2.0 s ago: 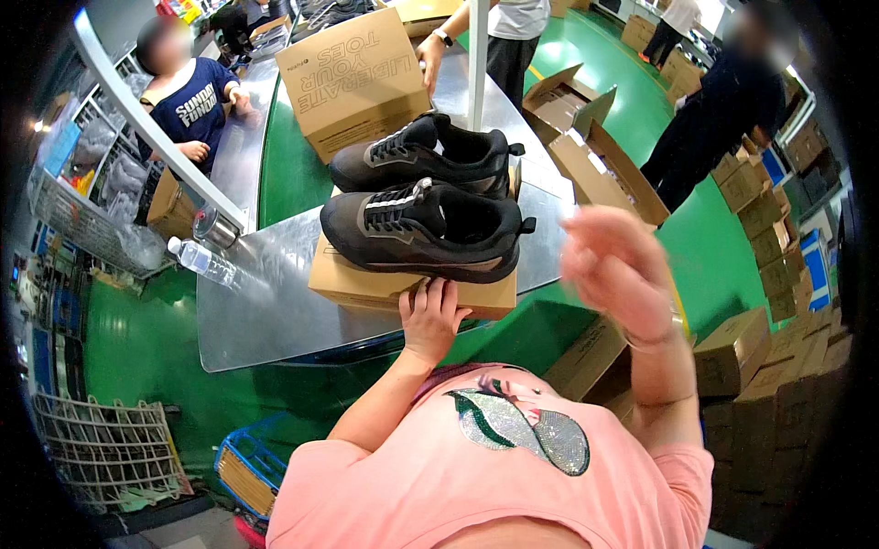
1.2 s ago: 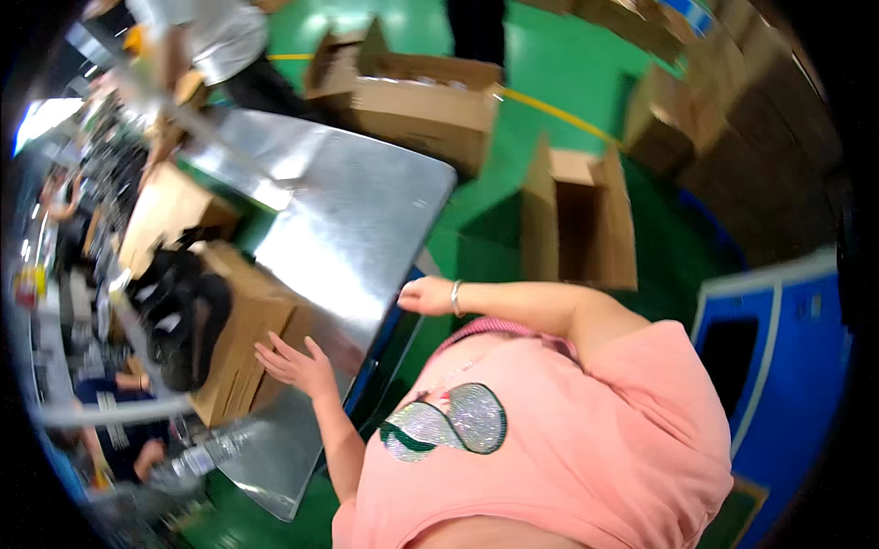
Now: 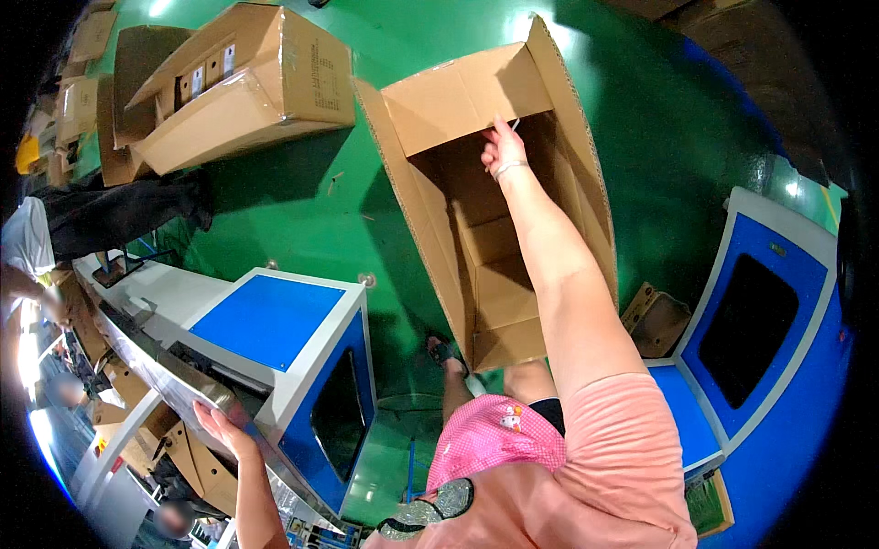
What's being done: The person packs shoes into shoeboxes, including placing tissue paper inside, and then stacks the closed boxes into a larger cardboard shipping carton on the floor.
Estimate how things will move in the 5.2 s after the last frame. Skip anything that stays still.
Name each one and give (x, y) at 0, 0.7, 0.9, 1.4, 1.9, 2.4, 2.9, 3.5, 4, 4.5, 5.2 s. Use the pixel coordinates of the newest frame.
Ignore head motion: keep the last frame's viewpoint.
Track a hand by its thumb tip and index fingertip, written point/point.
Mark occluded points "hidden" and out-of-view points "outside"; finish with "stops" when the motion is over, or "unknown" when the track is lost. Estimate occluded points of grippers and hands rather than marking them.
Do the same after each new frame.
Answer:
brown shoebox with printed lid: hidden (469, 110) (464, 111) (480, 169) (444, 519) outside (219, 468) (232, 430) (243, 428) (229, 449) (236, 497)
thin metal pick tool: (515, 125) (509, 82) (503, 83) hidden hidden hidden hidden hidden hidden hidden hidden
left hand: (213, 410)/(196, 401) (214, 419)/(197, 407) (217, 426)/(200, 414) (236, 399)/(209, 396) (237, 381)/(214, 379) (299, 415)/(344, 393) (228, 510)/(221, 493) (256, 488)/(258, 492) (237, 481)/(230, 461) (262, 486)/(271, 471) (309, 520)/(300, 507)
right hand: (496, 114)/(491, 121) (505, 110)/(513, 76) (497, 114)/(509, 74) (517, 163)/(526, 156) (690, 534)/(708, 498) unknown

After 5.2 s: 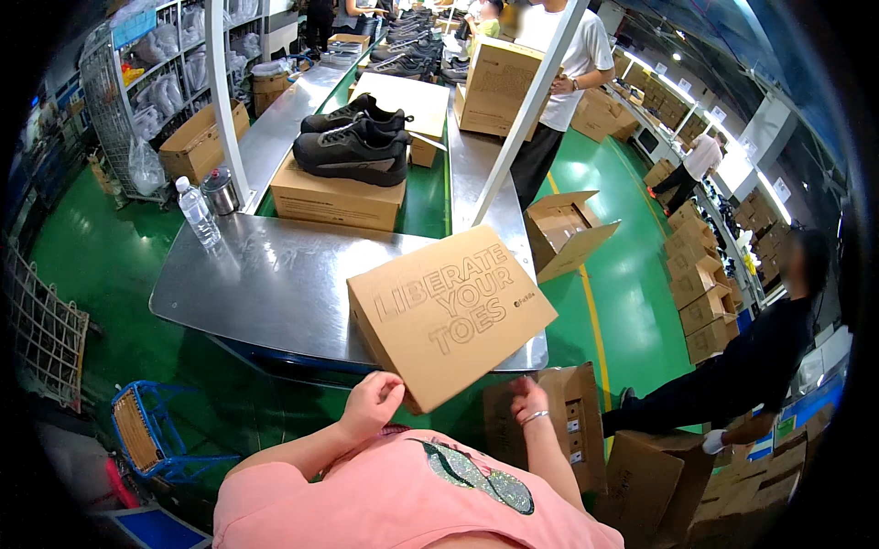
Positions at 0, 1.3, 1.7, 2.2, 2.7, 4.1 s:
brown shoebox with printed lid: (450, 316) (408, 311) (409, 314) (411, 313) (411, 313) (333, 304)
thin metal pick tool: hidden (409, 348) (427, 333) hidden hidden hidden
white tissue paper: hidden (481, 328) (481, 328) (481, 325) (564, 338) (353, 194)
left hand: (406, 395)/(395, 375) (314, 344)/(338, 333) (313, 345)/(338, 338) (414, 353)/(413, 323) (458, 358)/(465, 328) (259, 434)/(262, 428)
right hand: (528, 374)/(518, 380) (398, 348)/(395, 348) (418, 327)/(417, 332) (449, 369)/(461, 350) (593, 386)/(584, 390) (456, 262)/(468, 250)

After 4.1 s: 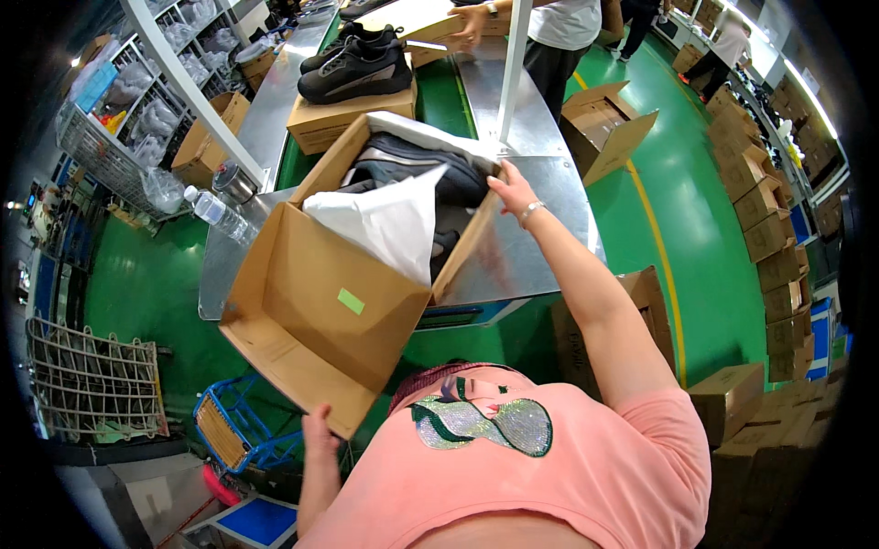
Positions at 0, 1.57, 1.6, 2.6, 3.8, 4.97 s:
brown shoebox with printed lid: (371, 254) (382, 200) stops
brown shoebox with printed lid: hidden hidden hidden hidden (619, 411) (661, 409)
large open shipping carton: (615, 336) (615, 336) (615, 336) (632, 353) (645, 345) (645, 345)
thin metal pick tool: hidden (575, 400) (577, 409) (594, 398) (630, 399) hidden
left hand: (327, 402)/(330, 396) (424, 346)/(437, 340) (442, 360)/(450, 348) (559, 255)/(536, 212) (555, 255)/(534, 211) (589, 280)/(555, 236)
right hand: (490, 179)/(501, 163) (570, 404)/(567, 406) (573, 415)/(569, 417) (596, 403)/(593, 406) (626, 394)/(631, 399) (694, 413)/(693, 419)

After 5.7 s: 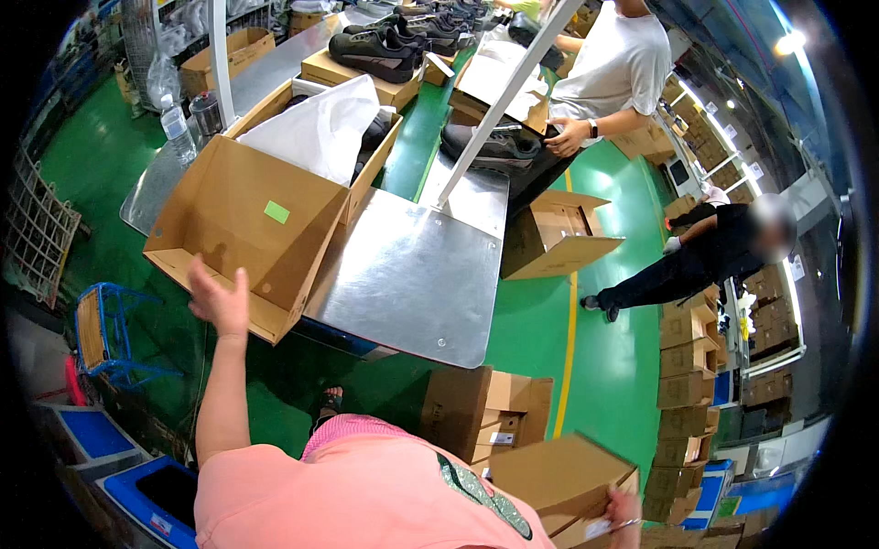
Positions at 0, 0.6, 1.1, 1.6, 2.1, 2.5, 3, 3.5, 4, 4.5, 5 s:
brown shoebox with printed lid: (282, 199) (284, 174) (303, 163) stops
brown shoebox with printed lid: (566, 487) (504, 298) (466, 311) (462, 305) (452, 300) (453, 304) (452, 307) (450, 315) (446, 304) (454, 313) (490, 300)
left hand: (240, 275)/(200, 262) (244, 239)/(232, 239) (406, 341)/(389, 297) (379, 313)/(385, 300) (385, 370)/(378, 354) (392, 231)/(375, 201) (388, 266)/(365, 241) (369, 338)/(346, 296) (380, 365)/(379, 357) (377, 345)/(364, 298) (363, 377)/(357, 326)
right hand: (612, 485)/(615, 496) (475, 400)/(480, 401) (398, 402)/(401, 397) (492, 388)/(482, 391) (524, 381)/(517, 377) (465, 403)/(431, 401) (489, 407)/(465, 405) (535, 359)/(516, 358) (456, 386)/(444, 395) (481, 393)/(463, 387) (565, 361)/(550, 346)

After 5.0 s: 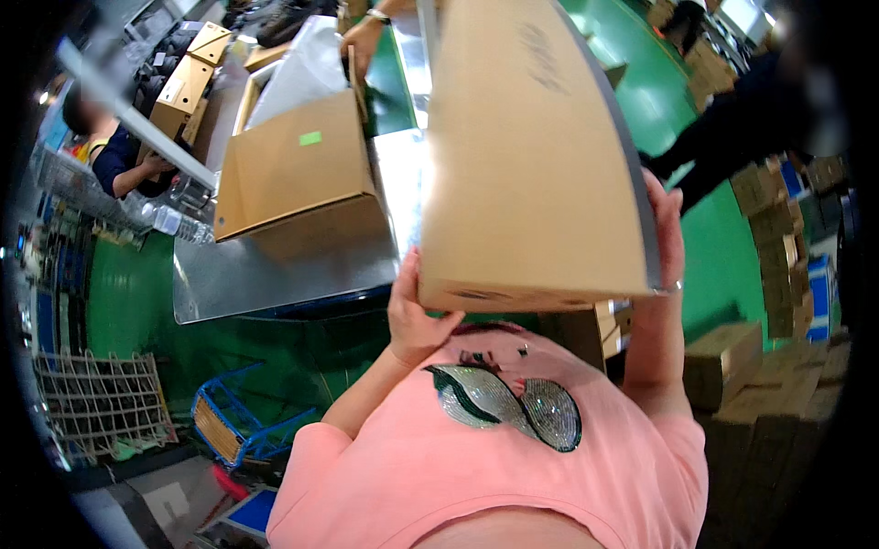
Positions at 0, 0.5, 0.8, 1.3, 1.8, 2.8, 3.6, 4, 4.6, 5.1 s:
brown shoebox with printed lid: (536, 165) (426, 209) (426, 218) (431, 226) (428, 239) (432, 248) (435, 233) (430, 237) (441, 237) (441, 237)
thin metal pick tool: hidden (462, 258) (449, 280) (500, 253) (614, 225) (604, 226) hidden hidden hidden hidden
white tissue paper: hidden (516, 211) (516, 211) (516, 211) (516, 211) (516, 211) (515, 210) (482, 229) (562, 212) (549, 189)
left hand: (460, 309)/(427, 264) (416, 304)/(393, 281) (433, 313)/(423, 300) (421, 325)/(410, 307) (472, 362)/(471, 346) (448, 358)/(445, 346) (510, 276)/(487, 249) (372, 304)/(359, 298) unknown
right hand: (643, 189)/(620, 181) (467, 243)/(454, 262) (441, 289)/(438, 289) (496, 250)/(491, 255) (609, 220)/(602, 210) (596, 229)/(591, 218) (598, 234)/(593, 225) (595, 236)/(591, 225) (619, 233)/(626, 203) (541, 250)/(537, 227)

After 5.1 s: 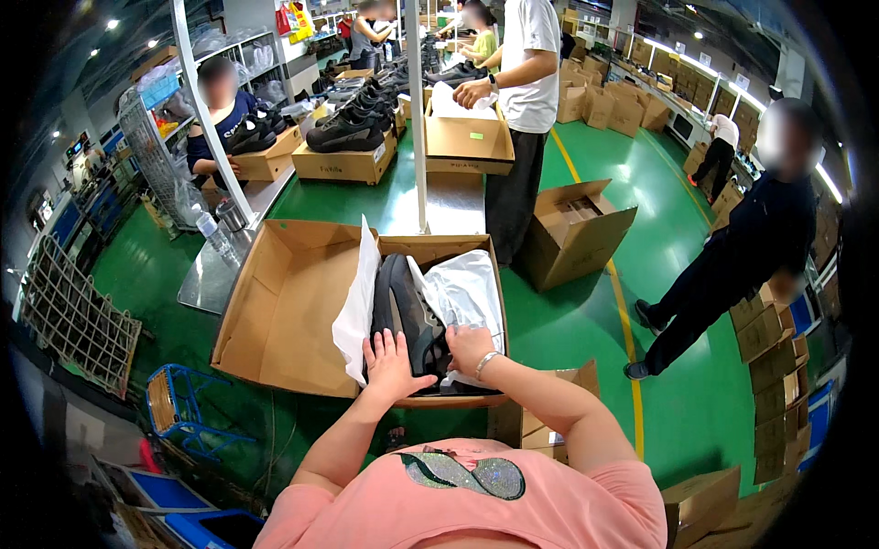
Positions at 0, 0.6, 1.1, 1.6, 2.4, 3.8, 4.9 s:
brown shoebox with printed lid: (368, 313) (368, 313) (368, 313) (365, 319) (364, 319) (395, 315) (748, 149)
white tissue paper: (460, 299) (459, 297) (518, 298) (511, 281) stops
left hand: (429, 376)/(398, 331) (419, 338)/(424, 314) (424, 346)/(428, 318) (391, 366)/(389, 345) (266, 375)/(227, 371) (410, 501)/(349, 374) unknown
right hand: (454, 353)/(456, 333) (472, 327)/(473, 325) (558, 332)/(552, 337) (503, 369)/(503, 362) (513, 363)/(513, 364) (507, 316)/(508, 317) unknown

